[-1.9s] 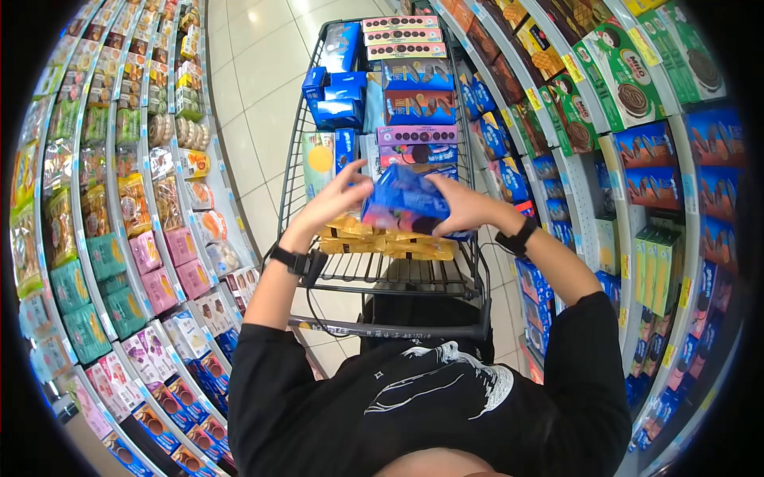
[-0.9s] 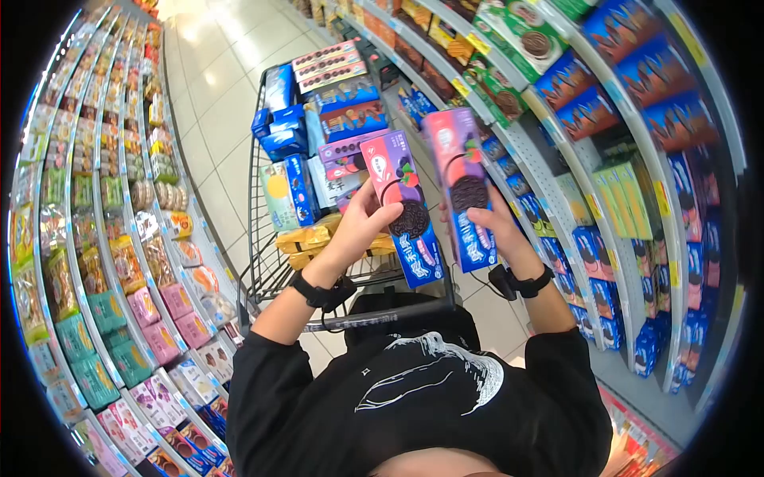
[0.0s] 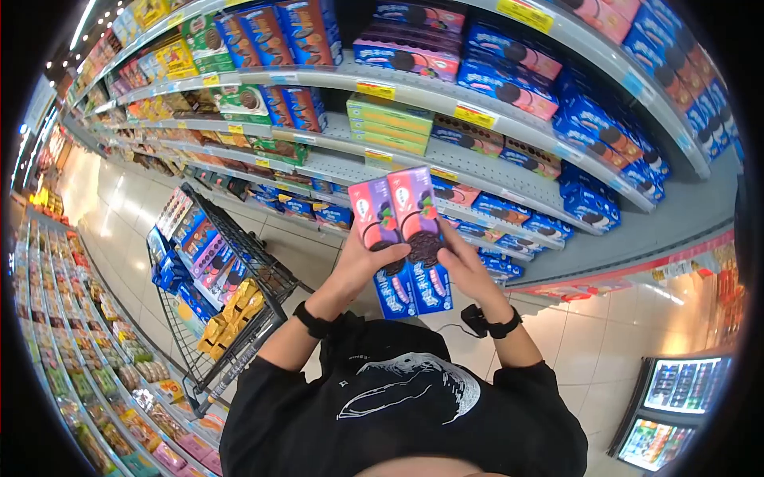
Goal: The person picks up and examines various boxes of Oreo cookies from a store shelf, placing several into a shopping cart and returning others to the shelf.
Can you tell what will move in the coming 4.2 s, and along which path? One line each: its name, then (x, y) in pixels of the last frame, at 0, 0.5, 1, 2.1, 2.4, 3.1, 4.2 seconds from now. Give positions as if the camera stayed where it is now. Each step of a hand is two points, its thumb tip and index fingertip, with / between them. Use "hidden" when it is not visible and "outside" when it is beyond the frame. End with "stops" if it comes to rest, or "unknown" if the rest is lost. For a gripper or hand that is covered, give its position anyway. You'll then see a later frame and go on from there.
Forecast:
purple and blue Oreo box: (382, 248) (417, 205) (393, 96) (416, 28) (419, 25) hidden hidden
purple and blue Oreo box: (420, 241) (447, 222) (399, 116) (445, 87) (438, 86) (434, 29) (418, 35)
left hand: (406, 248)/(392, 212) (435, 229)/(445, 173) (350, 125)/(355, 88) (387, 28)/(382, 4) (393, 20)/(383, 1) outside outside
right hand: (433, 254)/(437, 213) (475, 185)/(478, 146) (449, 84)/(452, 73) (452, 29)/(464, 30) (452, 30)/(453, 32) (476, 8)/(476, 12) (447, 45)/(454, 19)

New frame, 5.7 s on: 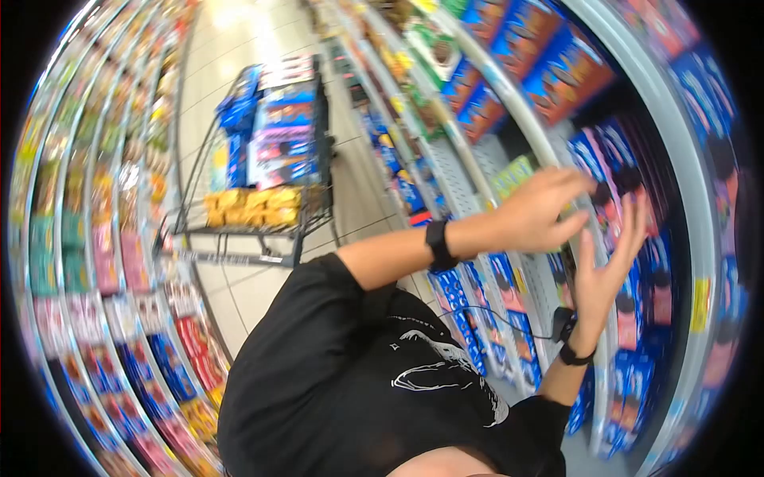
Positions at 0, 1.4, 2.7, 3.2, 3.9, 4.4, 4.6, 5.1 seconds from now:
purple and blue Oreo box: hidden (278, 174) (394, 210) (544, 359) (633, 207) (624, 182) stops
purple and blue Oreo box: (284, 150) (290, 156) (267, 175) (440, 383) (568, 204) (569, 188) stops
left hand: (582, 218)/(588, 188) (274, 157)/(267, 158) (220, 178)/(219, 150) (425, 391)/(462, 372) (575, 209)/(597, 177) (575, 191)/(596, 164) (574, 190)/(593, 163) (574, 196)/(588, 159)
right hand: (589, 227)/(624, 193) (286, 178)/(286, 171) (369, 227)/(422, 199) (544, 374)/(595, 377) (633, 266)/(662, 257) (636, 228)/(663, 224) (636, 228)/(658, 221) (640, 233)/(667, 227)

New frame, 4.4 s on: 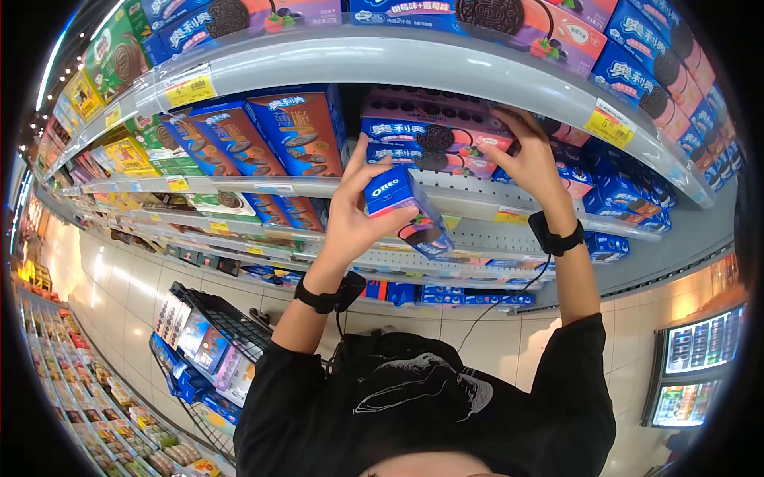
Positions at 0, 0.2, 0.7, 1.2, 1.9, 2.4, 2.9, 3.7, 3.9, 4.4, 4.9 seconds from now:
purple and blue Oreo box: (406, 209) (403, 210) (397, 219) (421, 151) (417, 59) (429, 74) (435, 77) (446, 84) stops
left hand: (411, 212)/(399, 168) (409, 214)/(397, 171) (413, 223)/(389, 179) (402, 182)/(380, 138) (392, 177)/(386, 149) (401, 192)/(396, 166) (504, 307)/(513, 316) (460, 444)/(459, 438) (415, 461)/(416, 457) (399, 413)/(402, 411) (426, 320)/(431, 319)
right hand: (486, 146)/(501, 109) (486, 146)/(495, 113) (494, 156)/(509, 119) (475, 175)/(468, 119) (442, 69)/(434, 34) (457, 80)/(456, 45) (496, 319)/(493, 298) (446, 460)/(432, 452) outside/(386, 472) (490, 212)/(490, 168) (476, 87)/(470, 57)

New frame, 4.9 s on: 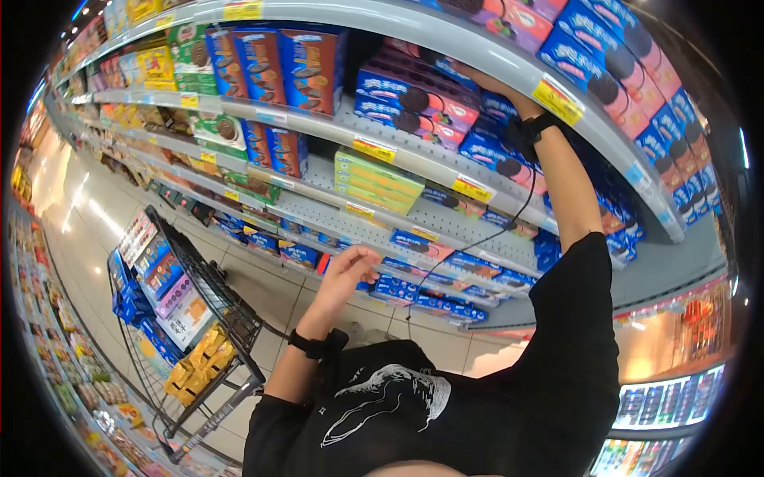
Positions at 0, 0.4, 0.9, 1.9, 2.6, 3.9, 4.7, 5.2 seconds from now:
purple and blue Oreo box: (430, 57) (462, 116) (428, 266) (492, 90) (420, 46) hidden hidden hidden
left hand: (371, 258)/(377, 260) (388, 256)/(392, 252) (411, 280)/(416, 249) (392, 127)/(401, 91) (415, 119)/(424, 90) (104, 311)/(114, 302) (90, 333)/(91, 328) (131, 342)/(132, 336)
right hand: (457, 68)/(460, 48) (488, 147)/(491, 138) (424, 318)/(423, 304) (500, 86)/(502, 78) (467, 49)/(469, 34) (253, 241)/(237, 225) (147, 294)/(142, 284) (181, 307)/(173, 296)

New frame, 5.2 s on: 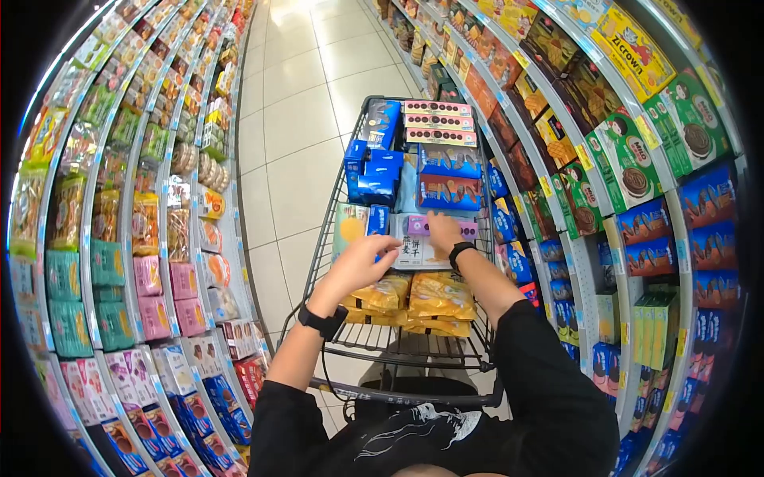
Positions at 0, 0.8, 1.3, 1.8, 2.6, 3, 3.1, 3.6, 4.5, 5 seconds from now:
purple and blue Oreo box: (442, 227) (577, 407) (645, 445) hidden hidden (727, 329) (727, 327) (727, 322) hidden hidden
left hand: (397, 255)/(398, 246) (583, 383)/(582, 341) (650, 435)/(668, 407) unknown
right hand: (433, 233)/(434, 216) (588, 415)/(610, 403) (630, 467)/(653, 449) unknown

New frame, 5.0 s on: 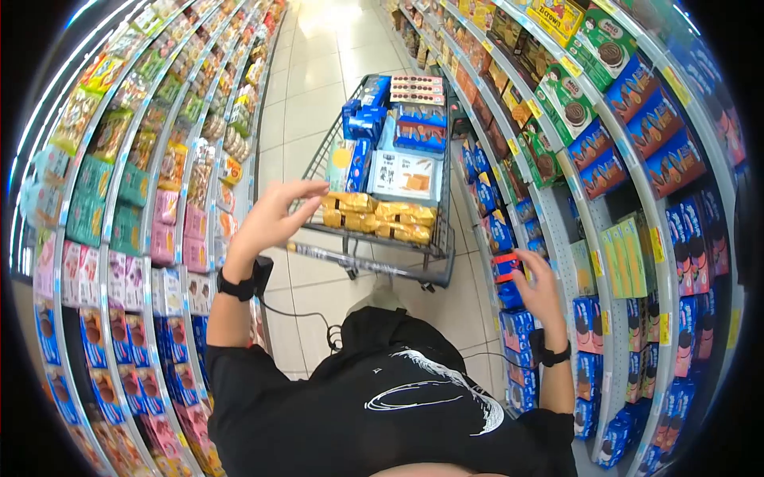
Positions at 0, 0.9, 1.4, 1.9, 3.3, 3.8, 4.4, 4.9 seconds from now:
metal shopping cart: (384, 173) (380, 173) (374, 186) (342, 181) (321, 166) stops
pink and green Oreo box: (417, 80) (417, 80) (417, 80) (417, 80) (417, 80) (420, 181) (422, 173) (459, 167)
pair of pink and green Oreo boxes: (417, 94) (417, 94) (417, 94) (417, 94) (417, 94) (392, 180) (394, 179) (422, 187)
left hand: (317, 200)/(323, 187) (324, 261)/(329, 256) (351, 310)/(357, 292) (384, 261)/(384, 239) (402, 165)/(377, 148) (404, 164)/(380, 140) (397, 167)/(397, 157) (434, 167)/(443, 164)
right hand: (516, 275)/(519, 253) (431, 273)/(435, 258) (338, 344)/(343, 302) (405, 303)/(406, 285) (413, 191)/(418, 171) (407, 191)/(424, 175) (410, 179)/(438, 161) (449, 166)/(492, 144)

